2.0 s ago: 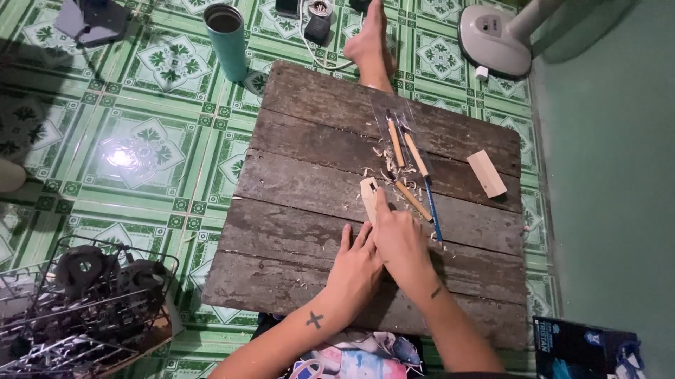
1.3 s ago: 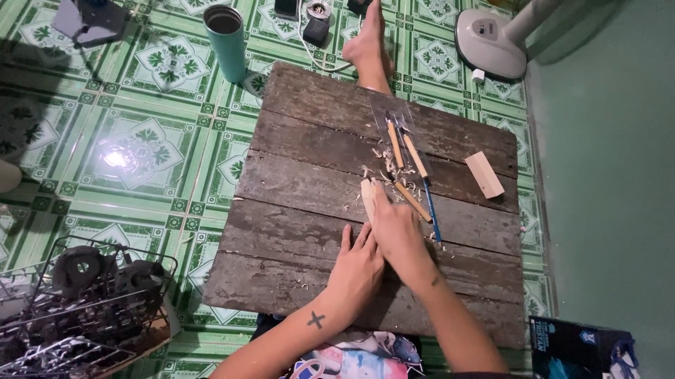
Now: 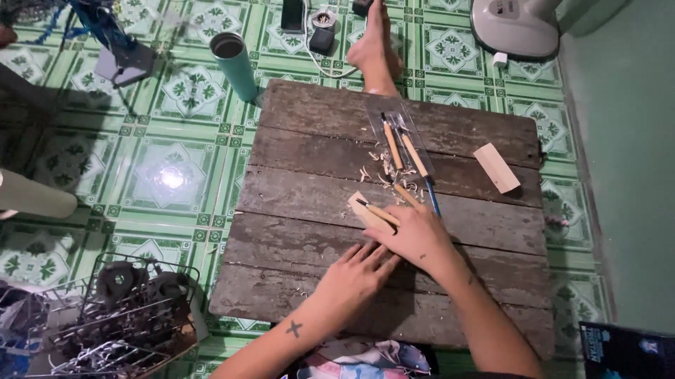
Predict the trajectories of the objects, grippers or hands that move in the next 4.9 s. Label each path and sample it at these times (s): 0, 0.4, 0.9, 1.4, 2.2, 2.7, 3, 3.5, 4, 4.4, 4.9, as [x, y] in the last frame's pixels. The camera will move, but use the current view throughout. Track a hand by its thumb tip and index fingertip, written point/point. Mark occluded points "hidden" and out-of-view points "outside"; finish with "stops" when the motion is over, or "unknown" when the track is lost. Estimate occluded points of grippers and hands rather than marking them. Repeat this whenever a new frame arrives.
partly carved pale wood block: [368, 214] [380, 196] [390, 192] [380, 178] [378, 175] [376, 174] [366, 185] stops
wooden-handled carving knife: [382, 214] [407, 206] [413, 198] [414, 203] [408, 203] [408, 207] [402, 202] [395, 200] [399, 201] [392, 202] [389, 201]
left hand: [376, 281]/[399, 255] [369, 206]/[345, 212] [367, 170]/[361, 187] [379, 180]/[383, 158] [387, 185]/[386, 165] [383, 186]/[380, 163] [364, 168]/[375, 161] [391, 192]/[378, 164] [393, 199]/[380, 167] [388, 198]/[377, 177] [387, 198]/[375, 181]
right hand: [368, 232]/[383, 212] [387, 215]/[385, 200] [397, 203]/[406, 224] [403, 205]/[400, 215] [402, 208]/[393, 205] [405, 219]/[392, 194] [406, 218]/[393, 192] [398, 212]/[389, 192] [396, 212]/[388, 187] [394, 220]/[385, 195] [391, 220]/[381, 198]

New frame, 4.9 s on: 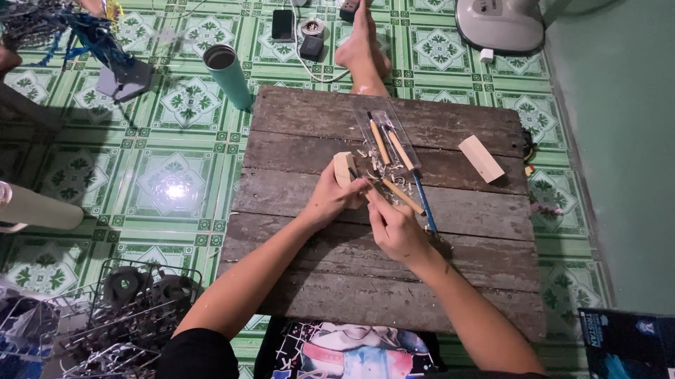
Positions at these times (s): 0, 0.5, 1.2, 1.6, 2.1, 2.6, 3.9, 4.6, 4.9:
partly carved pale wood block: [346, 176] [347, 178] [353, 182] [348, 176] [343, 173] [322, 162] [336, 170] [329, 166] [338, 171]
wooden-handled carving knife: [368, 189] [369, 192] [368, 191] [368, 191] [369, 188] [400, 151] [393, 145] stops
wooden-handled carving gouge: [402, 196] [402, 196] [402, 196] [402, 196] [402, 196] [402, 196] [398, 186] [401, 186] [401, 178]
left hand: [370, 186]/[358, 170] [367, 180]/[358, 173] [366, 180]/[365, 179] [372, 180]/[362, 171] [369, 174]/[356, 164] [340, 151]/[329, 147] [361, 173]/[354, 157] [357, 166]/[347, 158] [364, 176]/[354, 163]
right hand: [374, 208]/[362, 187] [372, 212]/[366, 194] [371, 211]/[365, 190] [370, 209]/[367, 188] [362, 210]/[362, 183] [400, 166]/[405, 159] [394, 189]/[399, 187] [395, 189]/[398, 188] [398, 185]/[393, 175]

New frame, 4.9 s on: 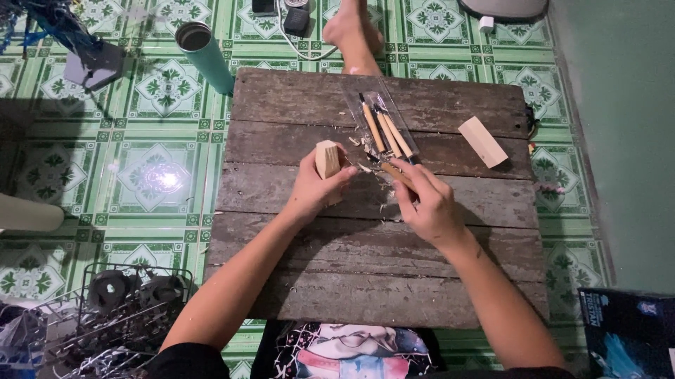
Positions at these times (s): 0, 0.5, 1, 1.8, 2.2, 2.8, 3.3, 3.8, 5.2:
partly carved pale wood block: [328, 165] [343, 176] [349, 178] stops
wooden-handled carving gouge: [399, 175] [380, 187] [376, 191] stops
left hand: [358, 170]/[346, 155] [376, 195]/[363, 159] [374, 197]/[367, 164] [373, 189]/[366, 162] [377, 183]/[374, 166] [374, 193]/[366, 155] [376, 192]/[366, 162] [373, 184]/[365, 166] [376, 179]/[368, 165]
right hand: [395, 178]/[389, 167] [375, 196]/[366, 177] [378, 197]/[366, 183] [381, 198]/[371, 181] [379, 194]/[372, 177] [372, 198]/[363, 184] [379, 199]/[370, 184] stops

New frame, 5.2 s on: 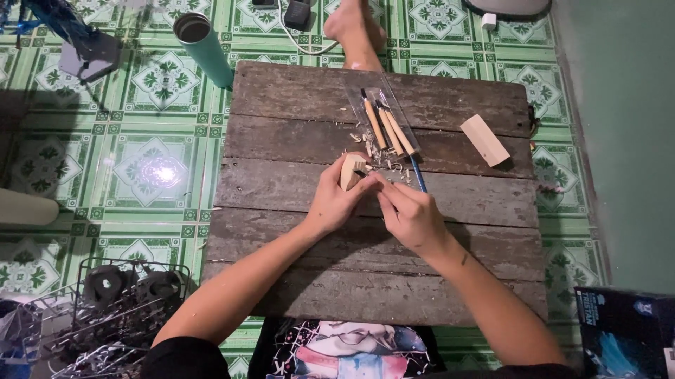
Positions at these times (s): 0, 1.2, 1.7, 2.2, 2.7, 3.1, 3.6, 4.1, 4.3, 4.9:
right hand: [381, 192]/[370, 184] [381, 190]/[370, 175] [381, 187]/[372, 170] [379, 190]/[365, 174] [382, 198]/[372, 182] [379, 196]/[368, 182] [376, 196]/[367, 185] [376, 195]/[368, 181] stops

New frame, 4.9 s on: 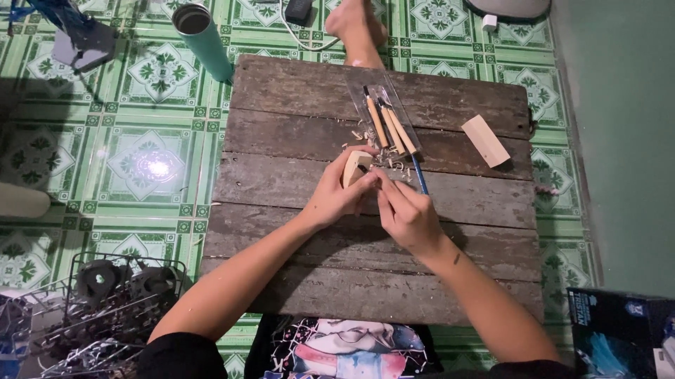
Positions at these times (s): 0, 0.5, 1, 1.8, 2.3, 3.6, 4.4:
wooden-handled carving gouge: [379, 183] [381, 183] [381, 185] [385, 181] [399, 169] [382, 185] [380, 187]
right hand: [379, 187]/[371, 176] [382, 188]/[377, 171] [383, 191]/[377, 175] [385, 184]/[378, 163] [398, 175]/[392, 154] [378, 193]/[369, 180] [384, 197]/[375, 181]

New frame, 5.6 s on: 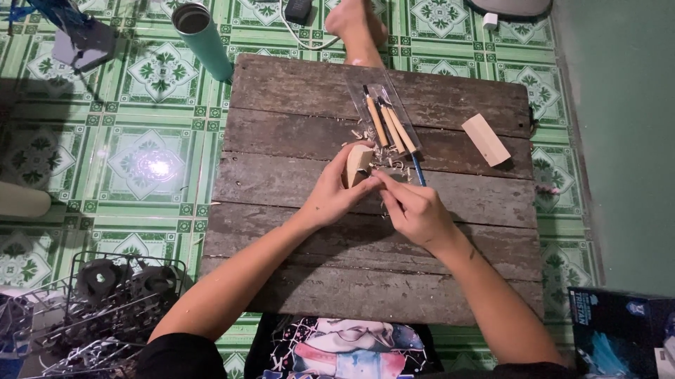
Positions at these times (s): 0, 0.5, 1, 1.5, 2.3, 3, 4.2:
partly carved pale wood block: [359, 168] [357, 171] [358, 171] [361, 172] [320, 142] [322, 133] [352, 172]
wooden-handled carving gouge: [382, 183] [380, 184] [380, 181] [382, 177] [399, 174] [398, 172] [381, 184]
left hand: [382, 181]/[373, 145] [381, 180]/[369, 158] [382, 173]/[369, 161] [382, 168]/[374, 175] [344, 144]/[339, 133] [337, 145]/[323, 124] [376, 185]/[372, 159]
right hand: [384, 192]/[376, 176] [383, 195]/[377, 180] [384, 188]/[380, 171] [387, 183]/[380, 161] [398, 180]/[387, 164] [398, 179]/[389, 160] [382, 192]/[373, 170]

